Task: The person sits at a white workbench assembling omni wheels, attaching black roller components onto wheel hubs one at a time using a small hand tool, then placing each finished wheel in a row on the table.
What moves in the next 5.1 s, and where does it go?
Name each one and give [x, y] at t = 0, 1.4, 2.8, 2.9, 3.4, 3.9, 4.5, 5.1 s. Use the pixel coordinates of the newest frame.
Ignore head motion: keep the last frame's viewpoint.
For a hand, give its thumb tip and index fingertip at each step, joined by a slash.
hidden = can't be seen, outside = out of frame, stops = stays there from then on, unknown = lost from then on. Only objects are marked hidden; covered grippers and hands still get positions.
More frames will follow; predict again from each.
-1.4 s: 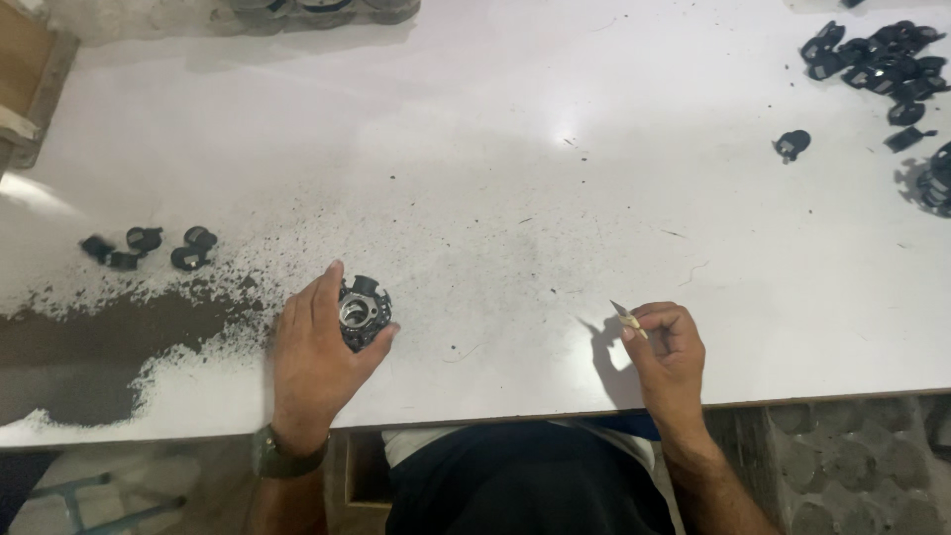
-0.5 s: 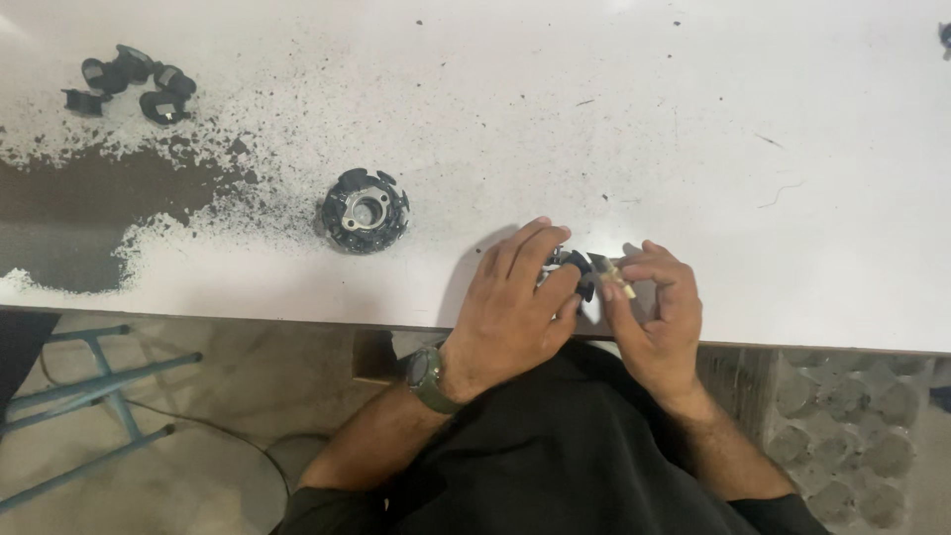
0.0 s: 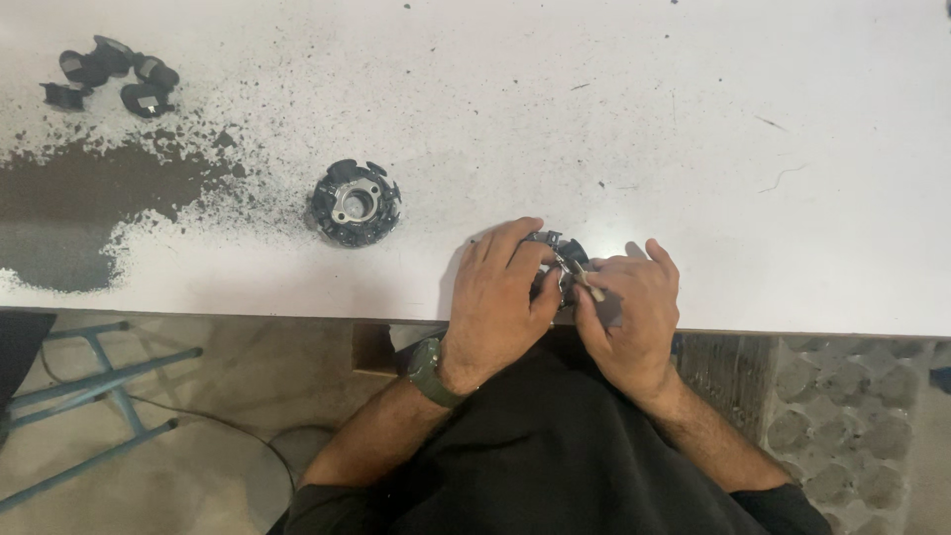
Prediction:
black wheel hub with silver center: [550, 270] [550, 270] [547, 276] [547, 277] [556, 281] [555, 284] [559, 284] [572, 280]
left hand: [555, 278]/[546, 257] [550, 268]/[548, 259] [532, 269]/[533, 259] [538, 286]/[546, 269] [540, 265]/[536, 258] [533, 280]/[530, 268] [533, 282]/[531, 269] [454, 272]/[449, 270]
right hand: [580, 288]/[592, 275] [578, 286]/[586, 278] [586, 269]/[597, 259] [585, 267]/[596, 257] [573, 290]/[583, 277] [575, 289]/[583, 277] [565, 294]/[573, 288] [588, 283]/[594, 275]

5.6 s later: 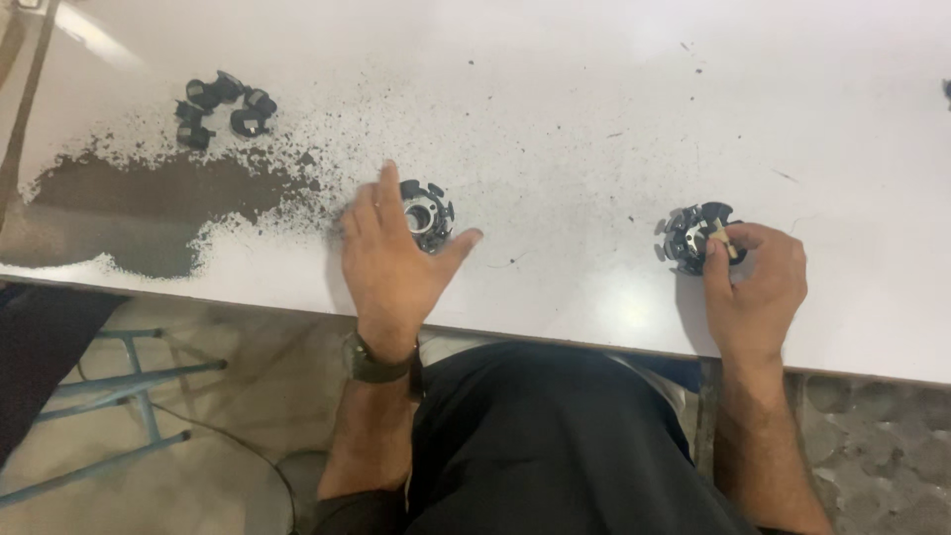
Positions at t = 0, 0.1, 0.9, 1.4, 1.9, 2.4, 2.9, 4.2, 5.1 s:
small blade with cream handle: [722, 238] [727, 238] [635, 291] [616, 295] [624, 310] [615, 311] [613, 308] [637, 292] [625, 297]
black wheel hub with silver center: [701, 239] [711, 240] [728, 240] stops
black wheel hub with silver center: [416, 217] [420, 216] [575, 290] [571, 292] [581, 297] stops
left hand: [469, 240]/[384, 172] [461, 234]/[395, 164] [588, 307]/[572, 281] [532, 309]/[527, 297] [588, 301]/[586, 276] [579, 293]/[580, 281] [586, 292]/[580, 284] [579, 290]/[567, 271] [578, 284]/[584, 270]
right hand: [716, 245]/[728, 240] [719, 246]/[734, 241] [632, 300]/[646, 288] [603, 295]/[614, 282] [613, 312]/[627, 298] [604, 309]/[611, 296] [603, 307]/[610, 294] [628, 294]/[640, 282] [613, 295]/[621, 284]

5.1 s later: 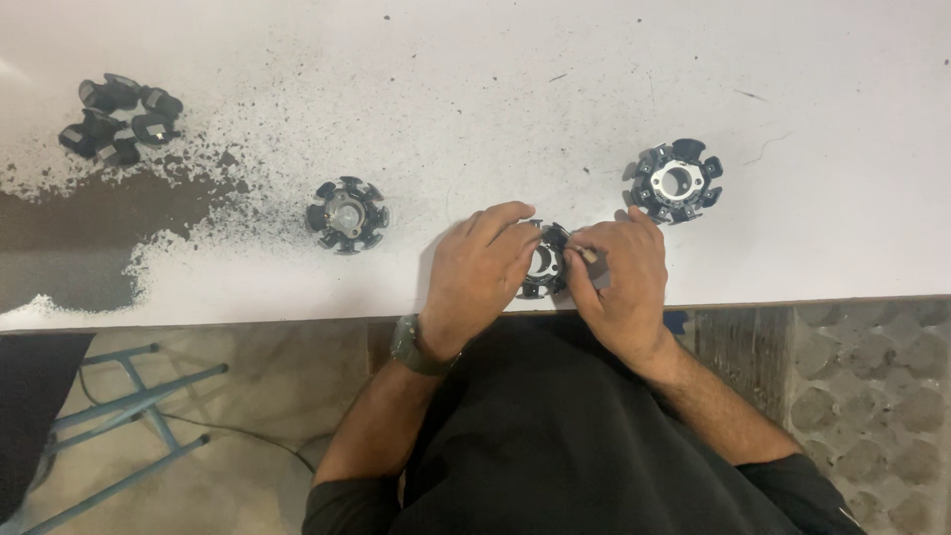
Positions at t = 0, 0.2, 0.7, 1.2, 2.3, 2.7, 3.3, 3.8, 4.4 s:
small blade with cream handle: [584, 253] [585, 252] [586, 253] [583, 271] [573, 271] [590, 288] [580, 267] [592, 241] [563, 251]
black wheel hub with silver center: [535, 260] [536, 260] [537, 262] [548, 267] [550, 267] [557, 263] [599, 210] [626, 194] [629, 194]
black wheel hub with silver center: [348, 215] [348, 215] [348, 215] [348, 215] [348, 215] [348, 215] [447, 227] [510, 246] [519, 248]
left hand: [532, 246]/[535, 230] [526, 244]/[527, 233] [527, 256]/[529, 239] [532, 248]/[535, 235] [534, 267]/[531, 251] [478, 239]/[481, 234] [486, 276]/[413, 176] [538, 275]/[501, 232] [525, 249]/[516, 239]
right hand: [572, 252]/[577, 239] [571, 252]/[578, 240] [572, 254]/[578, 239] [574, 269]/[578, 258] [564, 271]/[564, 259] [584, 283]/[589, 280] [579, 280]/[579, 280] [594, 256]/[597, 251] [558, 259]/[562, 241]

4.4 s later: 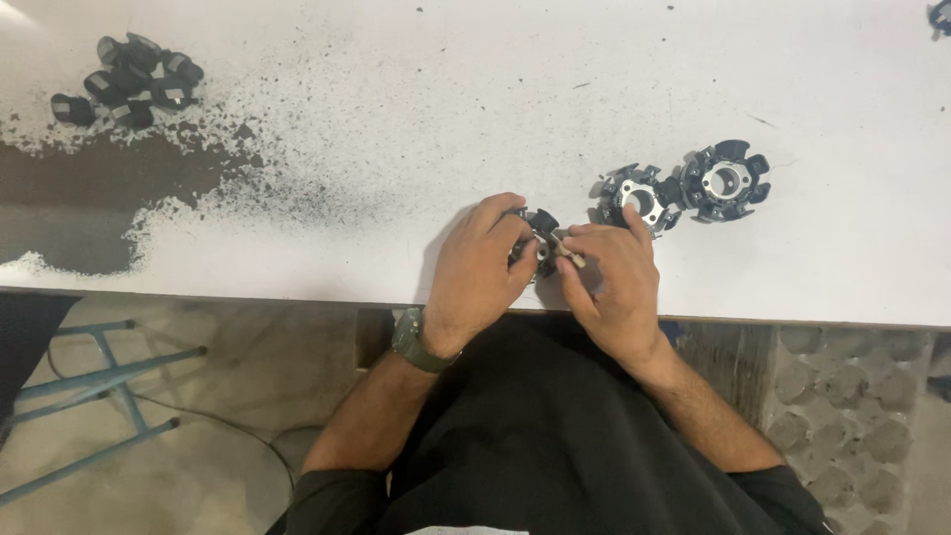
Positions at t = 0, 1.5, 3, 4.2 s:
black wheel hub with silver center: [525, 247] [524, 247] [528, 254] [540, 264]

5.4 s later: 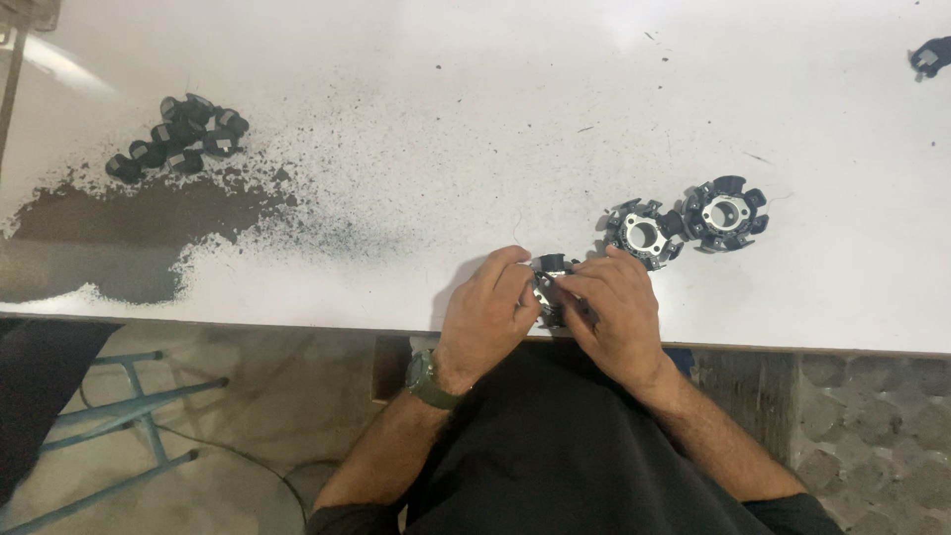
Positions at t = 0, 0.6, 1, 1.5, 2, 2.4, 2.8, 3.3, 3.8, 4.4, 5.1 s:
small blade with cream handle: [575, 299] [804, 246] [867, 272] [920, 260] [864, 241] [812, 222] [808, 230] [792, 237] [779, 243] [600, 264] [610, 284]
black wheel hub with silver center: [725, 213] [725, 213] [728, 217] outside hidden hidden hidden hidden hidden hidden hidden
black wheel hub with silver center: [642, 233] [659, 228] [714, 231] outside hidden hidden hidden hidden hidden hidden hidden
black wheel hub with silver center: [550, 291] [655, 243] [723, 216] outside hidden hidden hidden hidden hidden hidden hidden
bunch of small black rollers: [181, 138] [181, 138] [181, 138] [181, 138] [181, 138] [228, 97] [465, 171] [544, 208] stops
small black roller: hidden hidden hidden hidden hidden hidden [439, 58] [485, 70] [467, 103] stops
small black roller: hidden hidden hidden hidden hidden hidden hidden [573, 262] [574, 264] [570, 279] [584, 301]
left hand: [533, 286]/[528, 270] [673, 285]/[685, 193] [701, 274]/[733, 186] [809, 225]/[834, 153] [284, 168]/[229, 125] [279, 76]/[255, 68] [505, 180]/[489, 155] [502, 70]/[483, 43] [588, 289]/[572, 252] [578, 282]/[575, 258] [571, 316]/[570, 300]
right hand: [572, 302]/[570, 283] [805, 258]/[826, 257] [870, 285]/[895, 280] [915, 275]/outside [867, 251]/[869, 240] [813, 241]/[839, 224] [809, 244]/[832, 234] [797, 248]/[821, 241] [783, 255]/[799, 249] [582, 313]/[590, 272] [583, 318]/[603, 291]

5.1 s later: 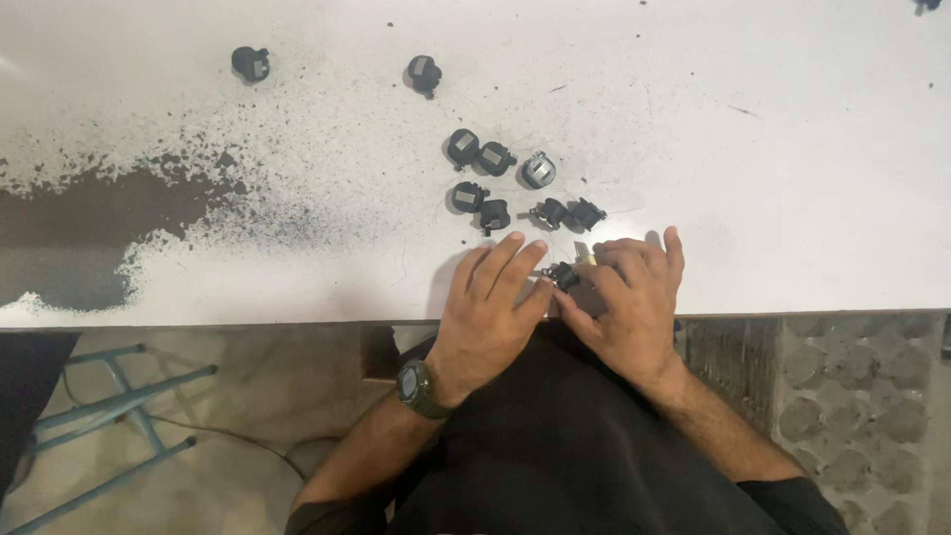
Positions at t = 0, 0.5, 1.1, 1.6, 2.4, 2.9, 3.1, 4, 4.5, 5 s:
small blade with cream handle: [585, 259] [575, 305] [579, 314] [570, 314] [569, 303] [588, 245] [580, 257] [583, 254] [576, 321] [578, 325]
small black roller: [562, 275] [560, 276] [557, 280] [555, 277] [556, 275] [558, 269] [560, 284] [558, 283] [566, 293] [568, 294]
left hand: [545, 296]/[543, 281] [541, 297]/[541, 281] [546, 302]/[547, 291] [539, 292]/[538, 285] [537, 293]/[538, 285] [537, 281]/[535, 261] [546, 288]/[545, 273] [534, 292]/[529, 284] [549, 307]/[539, 301] [550, 309]/[540, 302]
right hand: [559, 295]/[578, 267] [575, 310]/[583, 297] [568, 308]/[573, 298] [566, 316]/[574, 310] [567, 307]/[563, 300] [561, 293]/[573, 260] [561, 300]/[569, 269] [564, 300]/[570, 270] [570, 320]/[578, 312] [571, 321]/[577, 315]

